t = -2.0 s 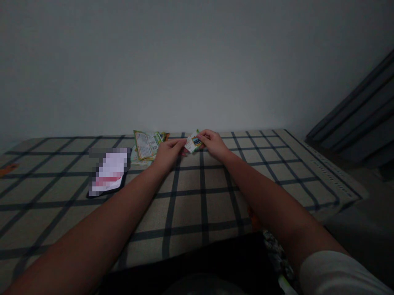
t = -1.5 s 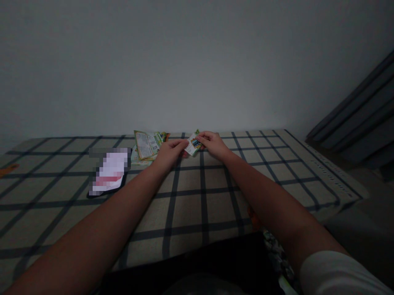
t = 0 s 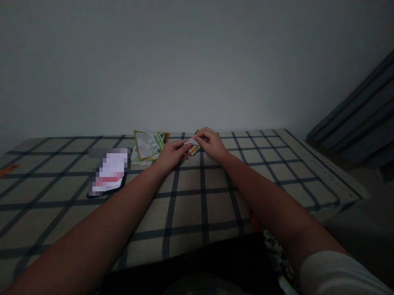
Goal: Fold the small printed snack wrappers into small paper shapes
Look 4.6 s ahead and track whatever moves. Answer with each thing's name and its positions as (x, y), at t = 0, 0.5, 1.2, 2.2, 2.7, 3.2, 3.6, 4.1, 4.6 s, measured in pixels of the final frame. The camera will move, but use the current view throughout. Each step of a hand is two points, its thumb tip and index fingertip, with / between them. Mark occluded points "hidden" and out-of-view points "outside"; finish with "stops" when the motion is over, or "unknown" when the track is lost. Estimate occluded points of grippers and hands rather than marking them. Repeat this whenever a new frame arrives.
right hand: (194, 138)/(196, 140) (194, 135)/(197, 139) (193, 136)/(196, 141) (195, 137)/(197, 139) (195, 137)/(196, 140) (195, 136)/(197, 139) (195, 137)/(197, 140) (194, 136)/(196, 139) (192, 137)/(195, 132)

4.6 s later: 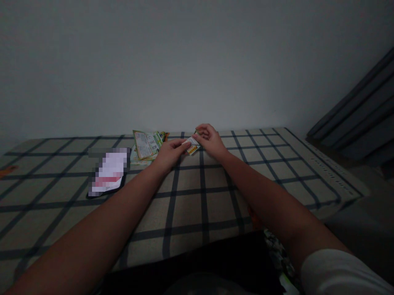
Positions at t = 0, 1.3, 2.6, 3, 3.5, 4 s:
left hand: (192, 143)/(193, 144) (192, 142)/(192, 143) (190, 141)/(192, 143) (187, 138)/(190, 142) (188, 143)/(188, 145) (192, 146)/(189, 151)

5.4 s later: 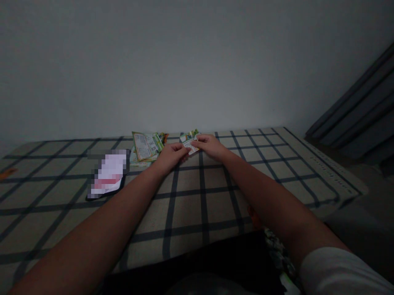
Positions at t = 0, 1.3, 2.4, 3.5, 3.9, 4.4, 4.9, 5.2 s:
left hand: (191, 149)/(188, 154) (189, 145)/(187, 147) (189, 141)/(187, 143) (192, 144)/(189, 144) (194, 146)/(191, 147) stops
right hand: (191, 144)/(194, 147) (188, 146)/(189, 147) (188, 143)/(194, 151) (192, 135)/(197, 141) (192, 135)/(196, 138) (190, 139)/(195, 142) (190, 139)/(193, 143) (191, 136)/(197, 141)

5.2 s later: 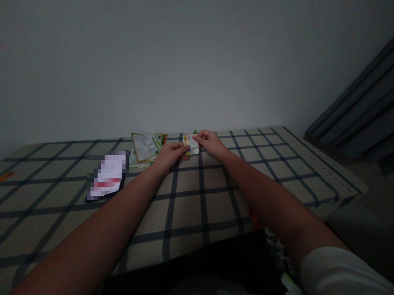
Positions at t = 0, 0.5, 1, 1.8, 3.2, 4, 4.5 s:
left hand: (193, 147)/(191, 149) (191, 147)/(189, 147) (193, 147)/(191, 147) (194, 147)/(193, 148) (182, 138)/(181, 136) (189, 147)/(186, 143) (189, 144)/(183, 143)
right hand: (190, 137)/(197, 141) (189, 138)/(195, 143) (188, 140)/(194, 144) (190, 136)/(197, 142) (188, 148)/(192, 141) (189, 142)/(193, 141) (189, 139)/(191, 137)

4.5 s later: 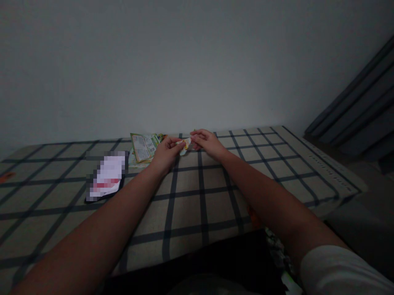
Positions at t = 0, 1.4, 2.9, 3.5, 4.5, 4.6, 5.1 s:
left hand: (189, 143)/(183, 143) (192, 149)/(189, 150) (186, 143)/(185, 145) (188, 144)/(185, 150) (187, 143)/(184, 149) stops
right hand: (188, 138)/(190, 137) (191, 140)/(194, 144) (188, 143)/(188, 145) (187, 148)/(188, 152) (188, 146)/(193, 151) stops

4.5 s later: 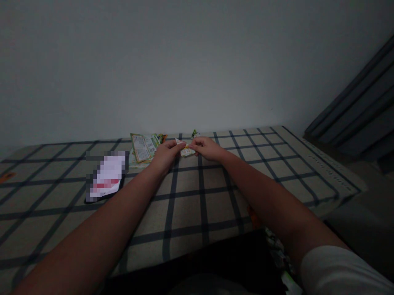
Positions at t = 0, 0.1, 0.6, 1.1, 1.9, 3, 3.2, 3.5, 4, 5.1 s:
right hand: (188, 146)/(193, 152) (188, 146)/(194, 151) (187, 145)/(192, 151) (188, 144)/(191, 146) (187, 143)/(193, 143) (187, 149)/(189, 147) (187, 148)/(185, 136) (186, 149)/(185, 145) (187, 147)/(184, 146) (190, 143)/(190, 146)

